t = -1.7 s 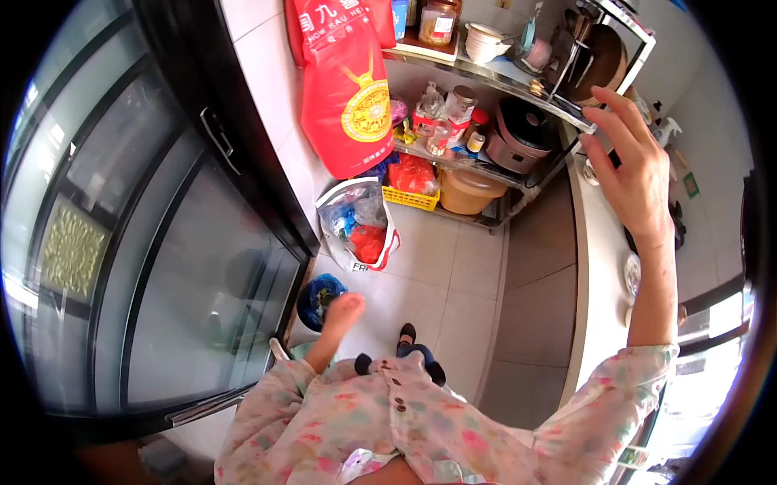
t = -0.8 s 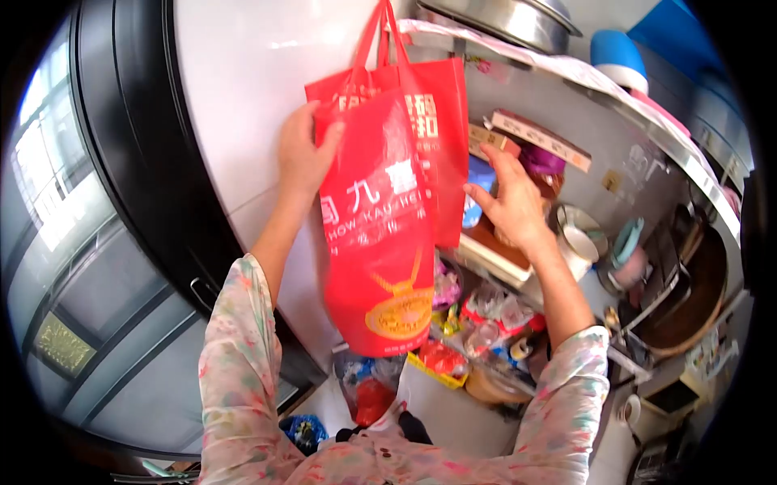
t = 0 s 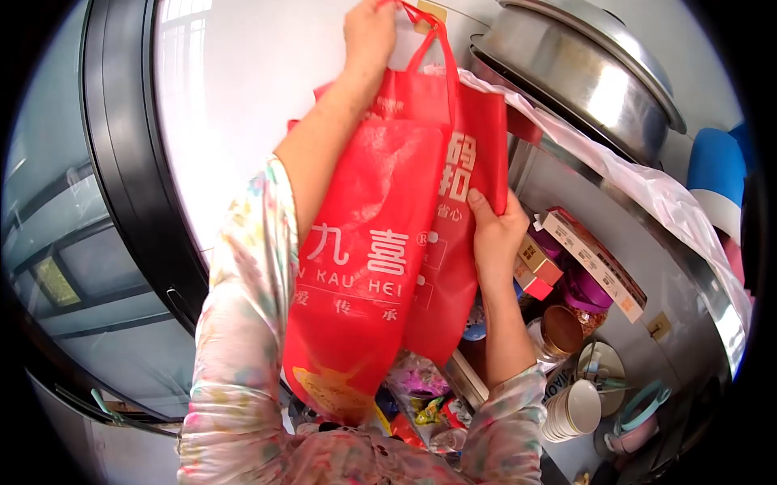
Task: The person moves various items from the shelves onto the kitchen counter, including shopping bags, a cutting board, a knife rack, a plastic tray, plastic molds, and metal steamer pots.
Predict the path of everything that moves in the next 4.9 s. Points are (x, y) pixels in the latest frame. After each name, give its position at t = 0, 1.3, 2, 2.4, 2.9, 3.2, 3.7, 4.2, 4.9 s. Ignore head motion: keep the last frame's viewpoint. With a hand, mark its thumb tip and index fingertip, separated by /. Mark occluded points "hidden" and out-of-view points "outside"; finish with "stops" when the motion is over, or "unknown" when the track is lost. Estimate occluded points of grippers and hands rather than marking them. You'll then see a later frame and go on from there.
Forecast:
red drawstring bag with gold emblem: (358, 264) (360, 243) (348, 249) (352, 220) (318, 240) (295, 243) (319, 244) (263, 303) (270, 443)
red tote bag with handles: (452, 200) (447, 161) (437, 187) (453, 177) (436, 196) (426, 219) (438, 223) (385, 221) (308, 441)
left hand: (392, 7)/(400, 11) (431, 17)/(428, 18) (428, 32)/(423, 25) (448, 18)/(443, 10) (451, 10)/(434, 8) (438, 20)/(432, 13) (417, 2)/(408, 14) outside (256, 343)/(274, 336)
right hand: (475, 189)/(475, 182) (488, 159)/(489, 153) (484, 176)/(481, 171) (495, 149)/(492, 142) (497, 163)/(499, 165) (496, 182)/(500, 185) (508, 193)/(511, 197) (472, 237)/(477, 223) outside/(414, 450)

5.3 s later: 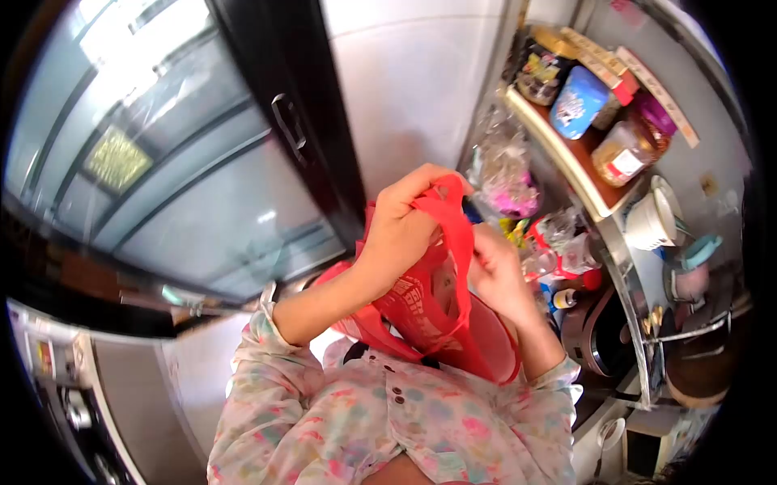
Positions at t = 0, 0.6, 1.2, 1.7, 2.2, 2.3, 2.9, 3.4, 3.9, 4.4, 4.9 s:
red drawstring bag with gold emblem: (352, 313) (202, 441) hidden (119, 430) (128, 401) (125, 393) (129, 373) (154, 365) (150, 368) (130, 365) (122, 373)
red tote bag with handles: (439, 306) (375, 404) (265, 443) (210, 414) (215, 369) (212, 369) (188, 359) (170, 366) (167, 376) (148, 367) (150, 369)
left hand: (448, 200)/(460, 192) (188, 470)/(195, 465) unknown
right hand: (456, 264)/(457, 241) (288, 473)/(304, 437) unknown

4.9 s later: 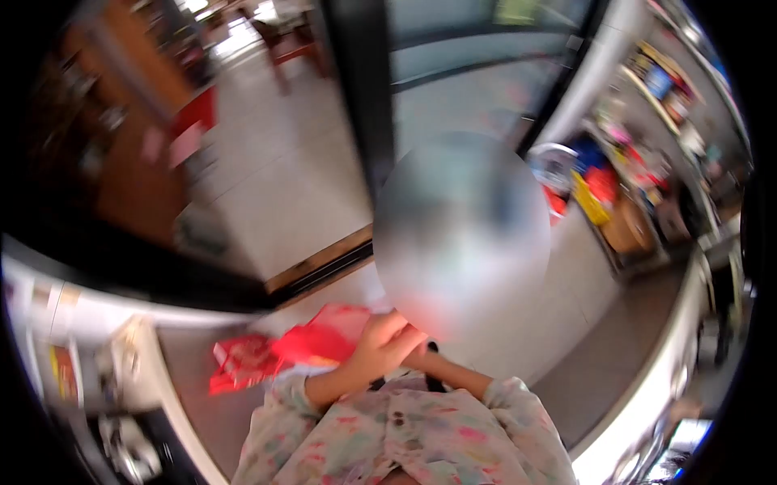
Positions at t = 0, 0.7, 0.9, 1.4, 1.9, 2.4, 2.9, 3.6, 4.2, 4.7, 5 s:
red drawstring bag with gold emblem: (330, 337) (306, 301) (270, 303) (266, 153) (195, 155) (130, 177) (150, 245) hidden hidden hidden hidden
left hand: (423, 331)/(433, 317) (283, 307)/(297, 289) (237, 281)/(247, 278) (228, 212)/(239, 215) (195, 164)/(190, 167) (144, 185)/(137, 181) (156, 256)/(157, 256) (271, 182)/(271, 185) (253, 137)/(198, 298) (646, 128)/(702, 176) (684, 232)/(684, 250)
right hand: (381, 355)/(372, 347) (272, 267)/(269, 258) (263, 283)/(265, 286) (265, 149)/(274, 136) (231, 153)/(235, 155) (272, 175)/(279, 173) (254, 167)/(260, 167) (301, 239)/(309, 238) (446, 351)/(451, 351) (499, 362)/(499, 363) (515, 369)/(515, 371)

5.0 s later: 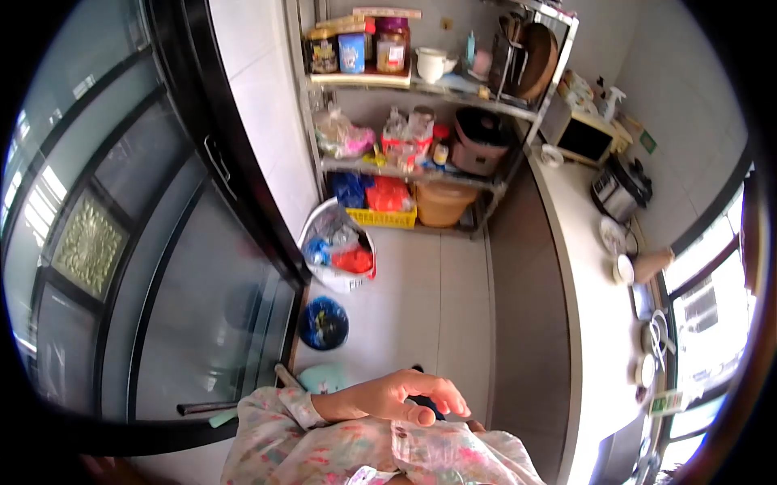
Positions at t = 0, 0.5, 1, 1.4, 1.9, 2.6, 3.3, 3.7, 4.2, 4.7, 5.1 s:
round wooden cutting board: (537, 61) (537, 61) (537, 61) (538, 57) (533, 71) (551, 88) (635, 366) (607, 470) outside outside hidden
left hand: (429, 420)/(459, 410) (451, 215)/(458, 218) (473, 133)/(477, 137) (522, 97)/(527, 103) (518, 84)/(531, 88) (554, 120)/(562, 128) (614, 309)/(607, 321) (616, 429)/(611, 430) outside outside (579, 422)/(581, 412)
right hand: (454, 429)/(457, 428) (484, 260)/(482, 262) (530, 110)/(534, 107) (545, 37)/(550, 28) (538, 37)/(545, 30) (565, 113)/(595, 102) (622, 384)/(622, 411) outside outside unknown

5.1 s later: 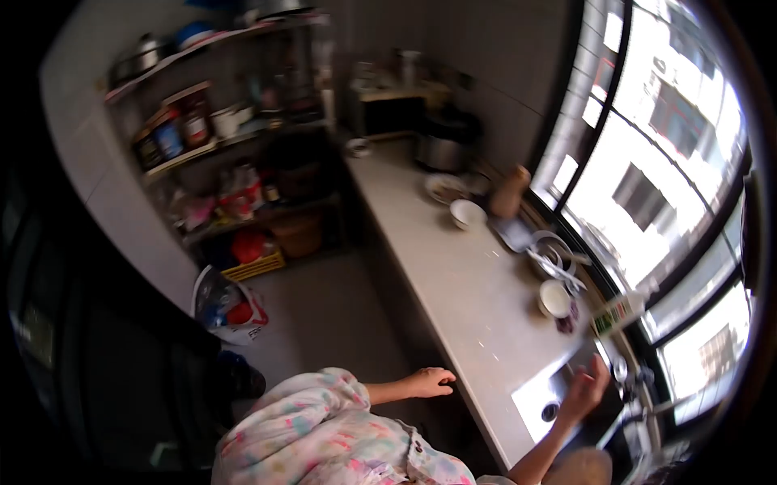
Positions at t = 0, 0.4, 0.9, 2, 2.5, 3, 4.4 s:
left hand: (450, 392)/(452, 380) (331, 314)/(331, 307) (300, 223)/(299, 221) (278, 69)/(281, 72) (278, 62)/(281, 64) stops
right hand: (582, 376)/(596, 364) (330, 279)/(323, 260) (314, 183)/(309, 172) (310, 76)/(314, 79) (309, 75)/(309, 80) (309, 76)/(310, 77) (284, 35)/(288, 33)

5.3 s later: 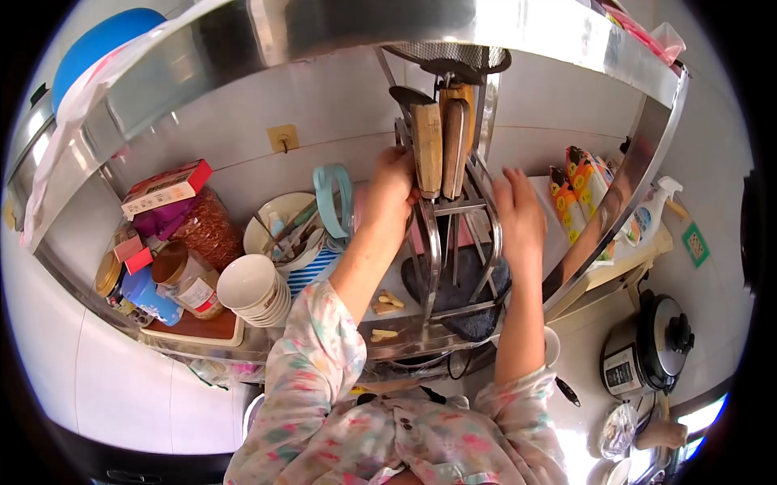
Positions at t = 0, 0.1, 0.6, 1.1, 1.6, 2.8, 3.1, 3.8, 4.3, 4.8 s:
metal knife rack with knives and utensils: (452, 228) (455, 233) (455, 248) (462, 289) (465, 316) (476, 306) (474, 320) (462, 375) (444, 463) (456, 481)
left hand: (418, 147)/(426, 154) (419, 149)/(427, 155) (412, 162)/(421, 154) (431, 209)/(435, 187) (428, 220)/(442, 216) (436, 220)/(439, 206) (436, 264)/(434, 226) (357, 331)/(361, 292) (400, 423)/(412, 379) (405, 448)/(415, 402)
right hand: (497, 186)/(515, 169) (502, 212)/(513, 200) (519, 240)/(515, 219) (534, 297)/(536, 273) (530, 312)/(535, 288) (557, 299)/(582, 261) (531, 337)/(535, 316) (522, 419)/(534, 399) (503, 481)/(509, 470) outside/(517, 482)

